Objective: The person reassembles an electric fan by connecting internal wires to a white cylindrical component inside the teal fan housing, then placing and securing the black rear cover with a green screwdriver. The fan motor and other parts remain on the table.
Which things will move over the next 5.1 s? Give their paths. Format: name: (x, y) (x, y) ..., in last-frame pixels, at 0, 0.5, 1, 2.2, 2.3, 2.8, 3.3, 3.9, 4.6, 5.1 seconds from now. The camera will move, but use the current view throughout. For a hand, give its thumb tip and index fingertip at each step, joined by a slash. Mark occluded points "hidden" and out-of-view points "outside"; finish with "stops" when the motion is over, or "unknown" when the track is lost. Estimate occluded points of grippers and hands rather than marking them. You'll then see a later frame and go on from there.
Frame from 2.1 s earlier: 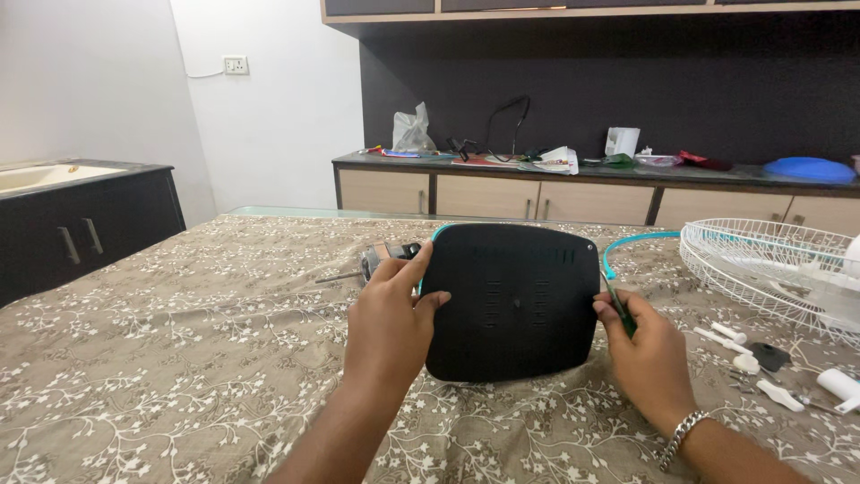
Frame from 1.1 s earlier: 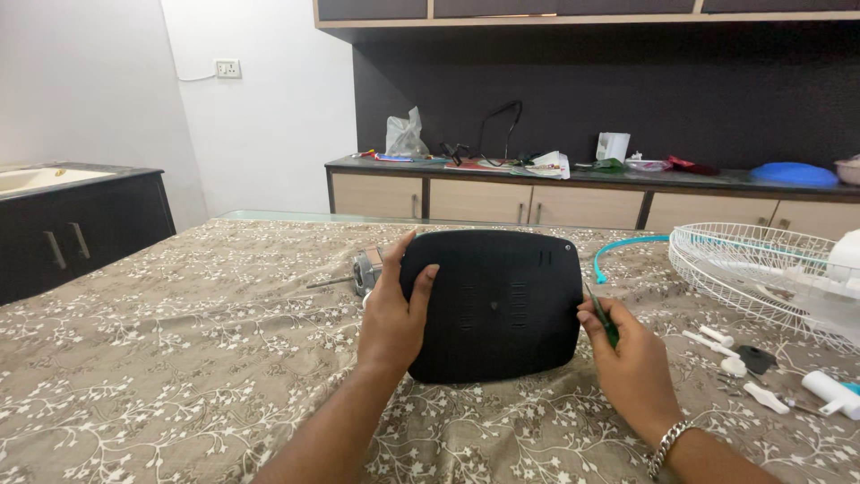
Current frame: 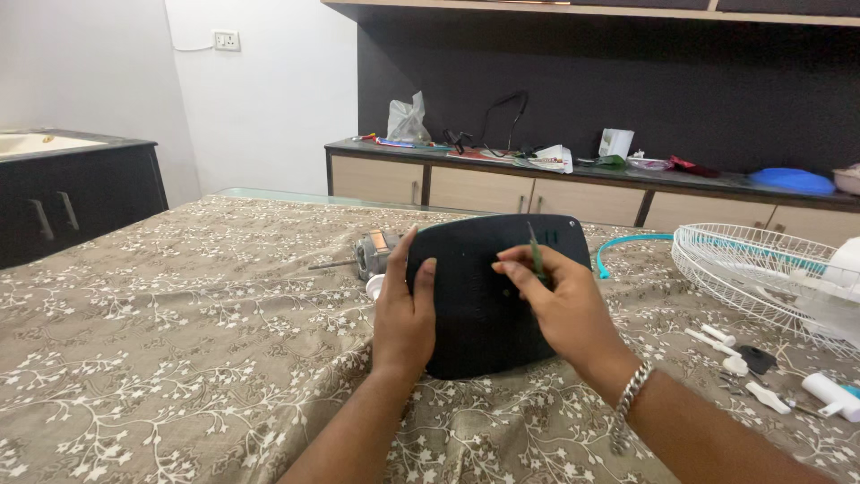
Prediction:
green screwdriver: (536, 255) (477, 233) (467, 234) (459, 246) (460, 249) (458, 250) (456, 251) (460, 239) (508, 260) (498, 256)
left hand: (429, 263)/(412, 231) (446, 274)/(430, 225) (446, 274)/(428, 227) (445, 275)/(426, 228) (446, 276)/(426, 229) (446, 277)/(426, 226) (444, 276)/(426, 227) (446, 275)/(426, 227) (448, 271)/(429, 226) (448, 271)/(435, 232)
right hand: (513, 264)/(503, 261) (459, 247)/(449, 248) (453, 235)/(456, 237) (446, 255)/(461, 248) (446, 259)/(462, 250) (447, 257)/(460, 247) (444, 257)/(461, 251) (441, 250)/(467, 253) (509, 274)/(508, 256) (488, 268)/(493, 247)

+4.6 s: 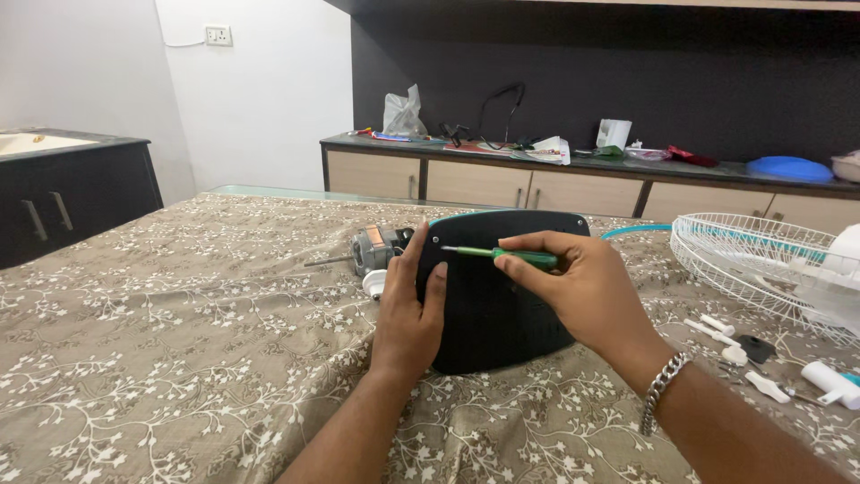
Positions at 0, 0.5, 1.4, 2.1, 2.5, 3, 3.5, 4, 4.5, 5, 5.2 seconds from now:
green screwdriver: (503, 254) (492, 250) hidden hidden hidden hidden (454, 240) (451, 244) (449, 248) (447, 252) (453, 245)
right hand: (504, 268)/(503, 249) (482, 263)/(487, 241) (448, 266)/(431, 227) (445, 273)/(431, 231) (448, 275)/(432, 234) (446, 271)/(427, 231) (456, 265)/(444, 204) (453, 264)/(431, 244) (450, 260)/(426, 236) (448, 275)/(430, 228) (456, 266)/(447, 204)

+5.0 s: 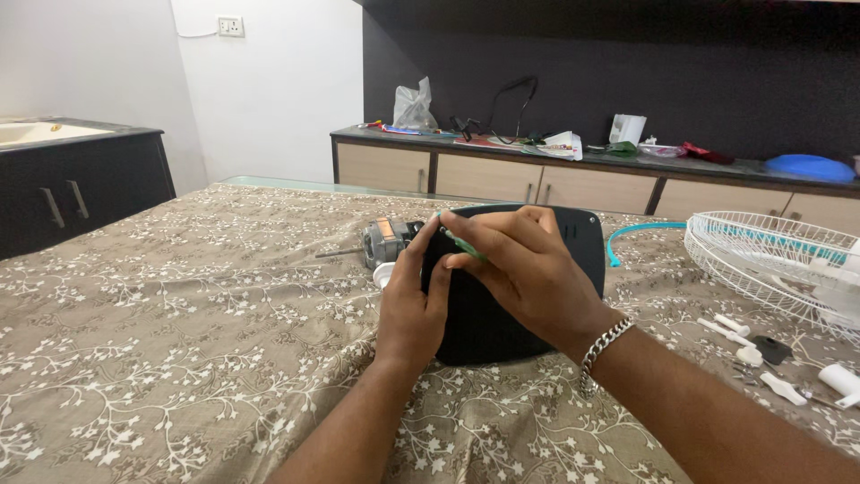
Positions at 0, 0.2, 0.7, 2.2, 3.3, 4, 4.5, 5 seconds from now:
left hand: (448, 262)/(432, 217) (450, 258)/(432, 218) (446, 259)/(428, 220) (447, 258)/(429, 215) (450, 260)/(432, 218) (456, 249)/(443, 223) (443, 241)/(438, 228) (444, 238)/(418, 204)
right hand: (465, 269)/(449, 222) (473, 260)/(468, 197) (465, 268)/(434, 248) (471, 257)/(445, 235) (478, 258)/(458, 237) (486, 271)/(471, 260) (475, 270)/(457, 255) (471, 269)/(462, 253)

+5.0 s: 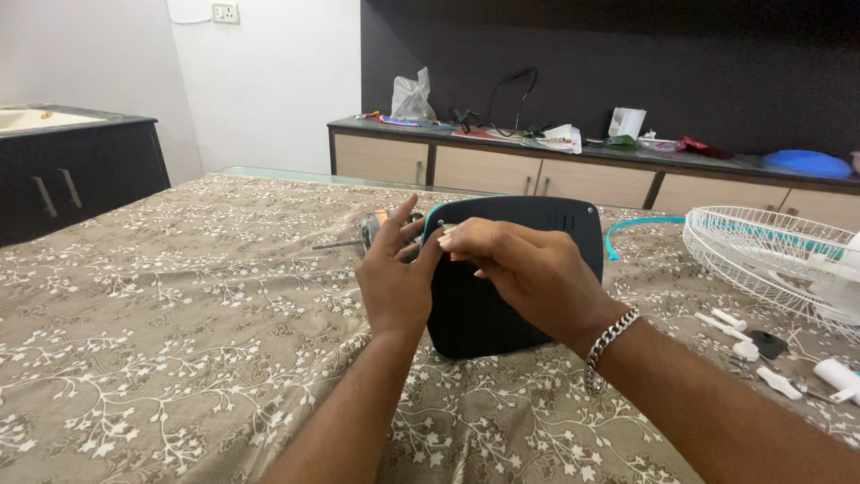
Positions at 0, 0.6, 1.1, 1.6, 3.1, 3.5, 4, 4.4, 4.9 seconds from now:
teal fan housing with black cover: (512, 277) (510, 277) (511, 280) (511, 277) (527, 248) (501, 223) (502, 226) (512, 232) (499, 224)
green screwdriver: (459, 238) (466, 244) (476, 243) (500, 220) (675, 331) (586, 309) (530, 312) (526, 310) (525, 321)
small silver screw: (441, 222) (436, 225) (442, 226) (438, 225) (449, 201) (410, 216) (413, 216) (426, 214) (410, 215)
small silver screw: hidden hidden hidden hidden hidden (537, 299) (493, 319) hidden hidden
left hand: (440, 232)/(414, 197) (440, 233)/(424, 209) (446, 233)/(429, 210) (449, 232)/(428, 213) (489, 275)/(478, 280) (477, 275)/(459, 269) (479, 278)/(465, 268) (487, 283)/(466, 272) (475, 276)/(461, 267)
right hand: (467, 262)/(458, 247) (456, 261)/(462, 236) (458, 255)/(466, 231) (504, 215)/(508, 213) (638, 326)/(642, 331) (560, 306)/(543, 308) (507, 316)/(497, 320) (501, 313)/(493, 320) (496, 323)/(492, 303)

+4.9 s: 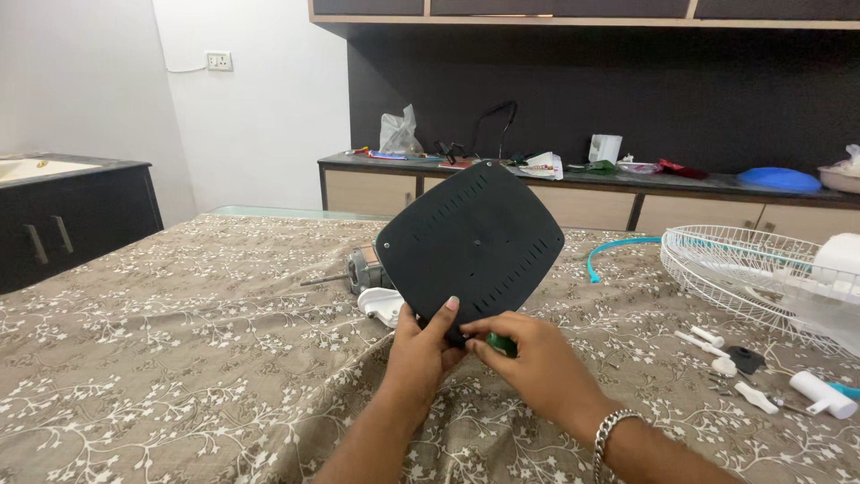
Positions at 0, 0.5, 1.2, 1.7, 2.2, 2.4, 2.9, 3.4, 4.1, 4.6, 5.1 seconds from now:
green screwdriver: (499, 343) (498, 348) (494, 346) (494, 350) (487, 332) (514, 320) (529, 311) (524, 315) (518, 321) (515, 321) (507, 319)
right hand: (470, 345)/(467, 327) (470, 346)/(465, 324) (466, 345)/(469, 332) (471, 352)/(467, 332) (462, 329)/(479, 333) (524, 273)/(512, 309) (526, 311)/(517, 309) (518, 317)/(520, 306) (503, 328)/(507, 314) (502, 330)/(505, 319) (494, 335)/(499, 303)

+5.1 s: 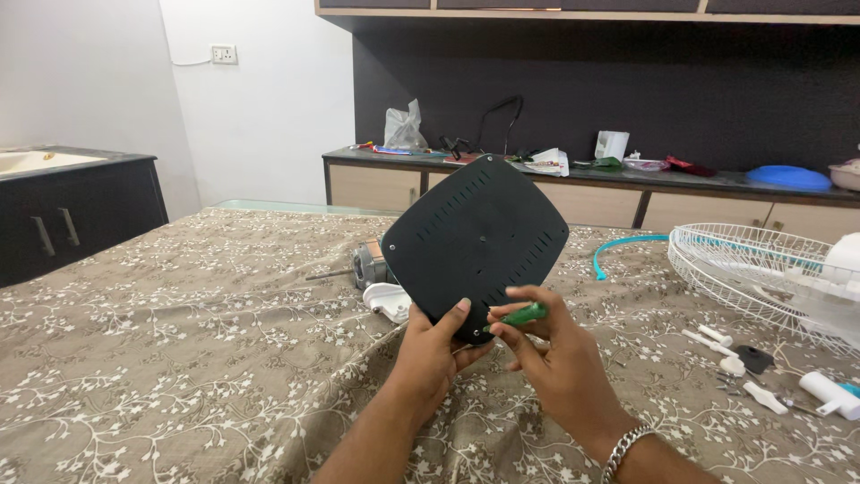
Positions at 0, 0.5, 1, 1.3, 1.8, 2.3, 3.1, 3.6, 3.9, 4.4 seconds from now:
teal fan housing with black cover: (476, 246) (479, 249) (475, 249) (479, 251) (477, 249) (480, 255) (489, 264) stops
green screwdriver: (516, 317) (500, 315) (498, 317) (501, 318) (504, 316) (507, 323) (518, 356) (519, 360) (507, 357) (509, 358)
small silver screw: (392, 247) (395, 247) (393, 246) (396, 246) (393, 244) (401, 247) (418, 245) stops
left hand: (461, 303)/(451, 291) (463, 303)/(448, 293) (460, 304)/(447, 295) (463, 305)/(449, 293) (460, 303)/(450, 293) (464, 308)/(449, 293) (472, 318)/(451, 297) stops
right hand: (503, 333)/(508, 301) (510, 319)/(498, 282) (501, 327)/(488, 285) (507, 328)/(495, 282) (505, 328)/(501, 275) (487, 336)/(493, 313) (514, 362)/(522, 367) (518, 359)/(530, 372) (516, 373)/(528, 371) (509, 357)/(527, 376)

